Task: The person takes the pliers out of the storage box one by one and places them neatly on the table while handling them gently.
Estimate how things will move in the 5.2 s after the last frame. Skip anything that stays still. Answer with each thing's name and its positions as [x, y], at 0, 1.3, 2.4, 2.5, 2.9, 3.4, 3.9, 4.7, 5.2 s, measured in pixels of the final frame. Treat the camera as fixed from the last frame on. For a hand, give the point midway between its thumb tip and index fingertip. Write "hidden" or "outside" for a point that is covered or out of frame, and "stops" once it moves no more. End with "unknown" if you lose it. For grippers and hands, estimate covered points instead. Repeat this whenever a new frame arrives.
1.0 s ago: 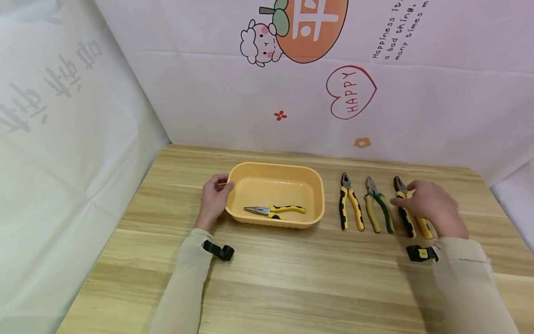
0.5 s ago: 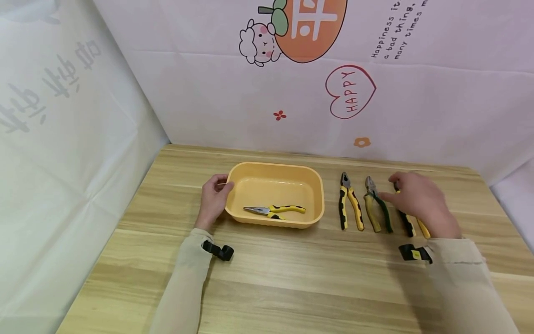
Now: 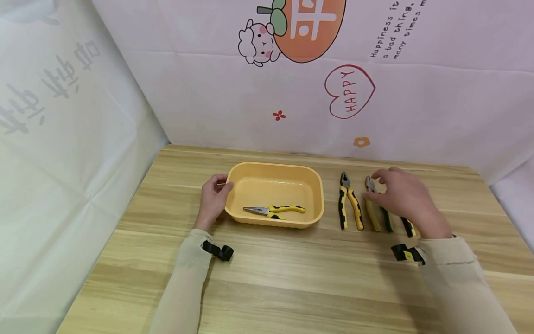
right hand: [373, 187] [341, 186] [321, 186] [319, 187] [312, 188] [300, 190] [294, 196] [285, 205] [283, 206]

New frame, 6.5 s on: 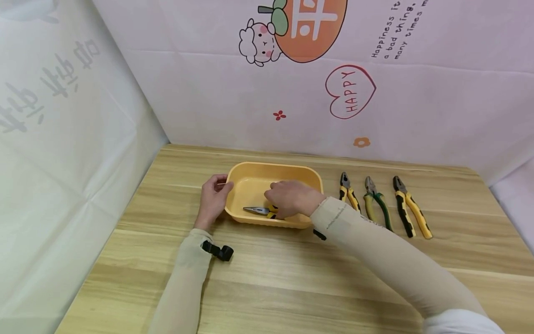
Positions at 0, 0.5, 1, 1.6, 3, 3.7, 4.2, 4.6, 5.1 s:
yellow and black needle-nose pliers: [273, 212] [273, 213] [273, 213] [273, 213] [274, 210] [274, 209] [274, 204] [276, 201] [277, 196]
right hand: [281, 212] [282, 213] [282, 214] [283, 214] [285, 212] [285, 211] [283, 207] [285, 206] [286, 202]

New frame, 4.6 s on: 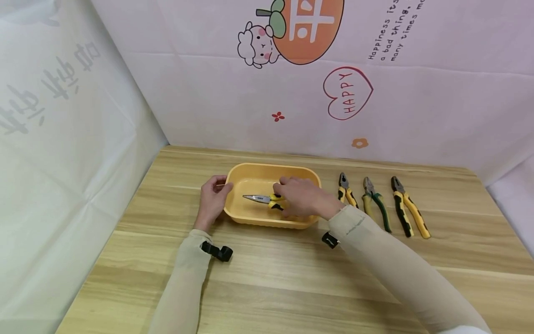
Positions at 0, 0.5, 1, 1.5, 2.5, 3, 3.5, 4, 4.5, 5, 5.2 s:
yellow and black needle-nose pliers: [275, 201] [276, 196] [279, 192] [284, 190] [300, 186] [307, 187] [325, 185] [341, 186] [358, 188] [373, 188] [377, 190]
right hand: [284, 206] [285, 203] [288, 198] [293, 197] [308, 193] [315, 194] [331, 192] [348, 193] [366, 194] [380, 195] [381, 196]

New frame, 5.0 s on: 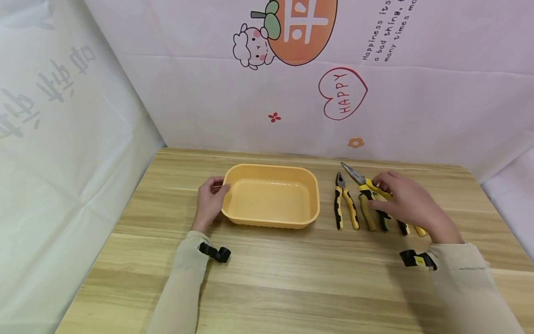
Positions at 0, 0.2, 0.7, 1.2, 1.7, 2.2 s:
yellow and black needle-nose pliers: [369, 187] [373, 189] [386, 190] [401, 192] [413, 196] [424, 200]
right hand: [376, 194] [377, 195] [391, 196] [406, 197] [419, 202] [431, 206]

